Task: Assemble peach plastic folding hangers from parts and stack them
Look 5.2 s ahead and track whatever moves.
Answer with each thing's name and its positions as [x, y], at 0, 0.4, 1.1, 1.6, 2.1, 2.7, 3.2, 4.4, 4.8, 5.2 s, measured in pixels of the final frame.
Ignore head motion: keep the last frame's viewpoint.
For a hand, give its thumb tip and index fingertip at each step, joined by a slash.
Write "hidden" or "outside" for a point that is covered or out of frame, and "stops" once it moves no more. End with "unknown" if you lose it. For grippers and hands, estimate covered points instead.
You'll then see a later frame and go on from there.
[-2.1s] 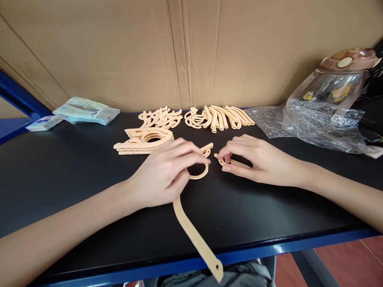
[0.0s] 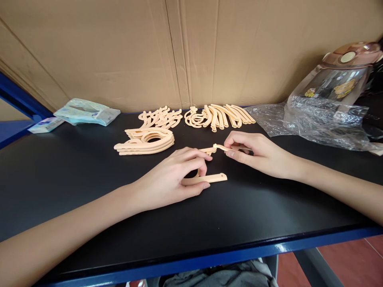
peach folding hanger with hook: [190, 169] [190, 162] [190, 161] [189, 162] [192, 164] [192, 165] [193, 165] [196, 164] [196, 166] [195, 163]
small peach hanger clip: [231, 148] [230, 155] [228, 160] [228, 157] [229, 162] [231, 160] [231, 165] [230, 173] [230, 178] [229, 166]
left hand: [206, 184]/[201, 183] [202, 169]/[197, 175] [200, 165]/[193, 171] [207, 167]/[196, 171] [207, 172]/[206, 170] [207, 172]/[207, 175] [206, 172]/[206, 174] [207, 175]/[207, 177] [208, 177]/[211, 176] [208, 171]/[205, 174]
right hand: [226, 153]/[232, 157] [228, 157]/[233, 167] [227, 163]/[227, 173] [229, 157]/[226, 168] [227, 171]/[225, 174] [220, 169]/[231, 172] [224, 175]/[231, 173] [225, 179]/[236, 176] [223, 179]/[240, 177] [223, 170]/[232, 170]

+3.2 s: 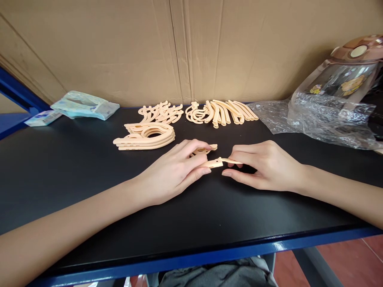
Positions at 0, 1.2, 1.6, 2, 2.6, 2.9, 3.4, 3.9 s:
small peach hanger clip: [233, 162] [232, 170] [232, 175] [231, 163] [234, 159] [234, 158] [234, 162] [233, 168]
right hand: [226, 172]/[232, 170] [227, 176]/[237, 173] [225, 175]/[242, 174] [225, 166]/[234, 167] [224, 166]/[238, 171] [222, 168]/[240, 173] [222, 171]/[240, 177] [224, 178]/[237, 173]

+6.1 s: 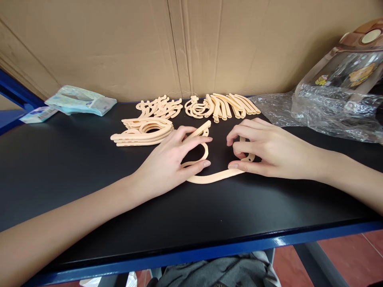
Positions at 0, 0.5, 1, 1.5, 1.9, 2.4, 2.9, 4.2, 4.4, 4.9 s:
peach folding hanger with hook: [197, 159] [197, 159] [198, 161] [198, 157] [203, 159] [217, 163] [221, 164] [224, 170] [223, 171] [185, 177]
small peach hanger clip: [244, 147] [241, 147] [221, 165] [210, 169] [217, 168] [226, 167] [230, 168] [239, 167] [240, 169] [200, 165]
left hand: [208, 162]/[210, 141] [208, 164]/[206, 139] [208, 159]/[205, 134] [209, 158]/[203, 134] [210, 159]/[205, 137] [194, 154]/[210, 149] [198, 160]/[209, 160] [213, 184]/[217, 148] [214, 189]/[218, 149] [181, 191]/[185, 164]
right hand: [230, 165]/[246, 161] [234, 144]/[243, 142] [231, 185]/[226, 174] [239, 173]/[226, 177] [240, 162]/[223, 170] [235, 146]/[227, 151] [233, 144]/[228, 145] [229, 159]/[219, 155] [230, 163]/[217, 157] [232, 154]/[224, 150]

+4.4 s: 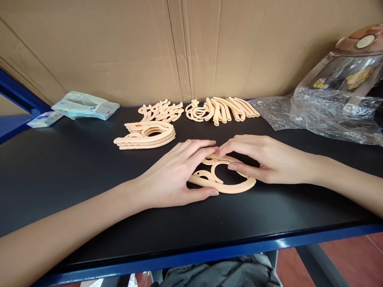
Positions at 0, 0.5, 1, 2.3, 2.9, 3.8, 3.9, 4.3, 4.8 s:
peach folding hanger with hook: [223, 174] [187, 179] [143, 184] [134, 164] stops
small peach hanger clip: [241, 171] [201, 167] [156, 170] [154, 154] hidden hidden hidden hidden hidden
left hand: [215, 191]/[218, 152] [182, 193]/[187, 166] [120, 201]/[126, 169] [136, 184]/[123, 173] [205, 171]/[206, 151] [199, 159]/[204, 151] stops
right hand: [230, 166]/[218, 160] [232, 157]/[225, 153] [231, 160]/[224, 157] [231, 162]/[224, 160] [230, 162]/[223, 159] [230, 121]/[222, 123] [227, 114]/[217, 113] [221, 113]/[203, 114] [212, 117]/[204, 119]

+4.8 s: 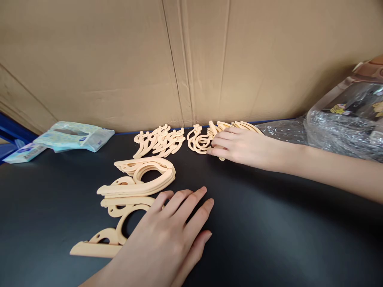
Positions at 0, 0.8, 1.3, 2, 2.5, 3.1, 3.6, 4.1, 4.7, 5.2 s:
long curved peach hanger arm: hidden [240, 185] [244, 194] [252, 214] [252, 214] [234, 208] [228, 228] outside [234, 225] [250, 240]
long curved peach hanger arm: hidden [246, 183] [253, 193] [255, 202] [254, 202] [260, 199] [262, 196] [261, 196] [261, 196] [261, 208]
left hand: [210, 226]/[214, 204] [213, 230]/[215, 207] [213, 232]/[215, 211] [215, 235]/[219, 214] [234, 281]/[240, 238] [217, 245]/[225, 234] outside/[250, 281] outside [204, 218]/[208, 222] [208, 222]/[219, 225]
right hand: [221, 152]/[211, 152] [249, 218]/[226, 214] [251, 237]/[228, 224] [264, 215]/[247, 219] [257, 186]/[243, 190] [246, 184]/[242, 183] [246, 179]/[243, 178] [246, 179]/[242, 179] [246, 181]/[240, 180] [249, 191]/[246, 194]

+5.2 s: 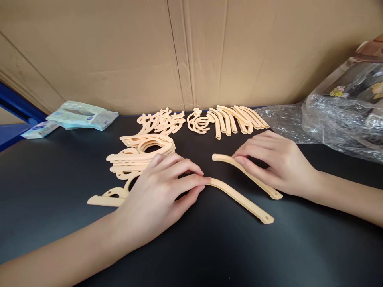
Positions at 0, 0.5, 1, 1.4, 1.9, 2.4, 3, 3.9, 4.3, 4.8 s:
long curved peach hanger arm: [235, 195] [242, 204] [221, 161] [222, 159] [218, 159] stops
long curved peach hanger arm: [247, 171] [238, 189] [222, 156] [222, 153] [218, 154] stops
left hand: [200, 181]/[210, 185] [202, 191]/[215, 183] [202, 186]/[203, 161] [203, 188]/[203, 161] [194, 157]/[194, 142] [173, 133]/[162, 131] unknown
right hand: [238, 158]/[236, 163] [233, 198]/[226, 186] [234, 167]/[226, 166] [233, 162]/[227, 162] [234, 161]/[227, 162] [236, 162]/[230, 164] [236, 163]/[229, 163] [234, 163]/[225, 161] [232, 162]/[224, 162] [228, 161]/[224, 158]

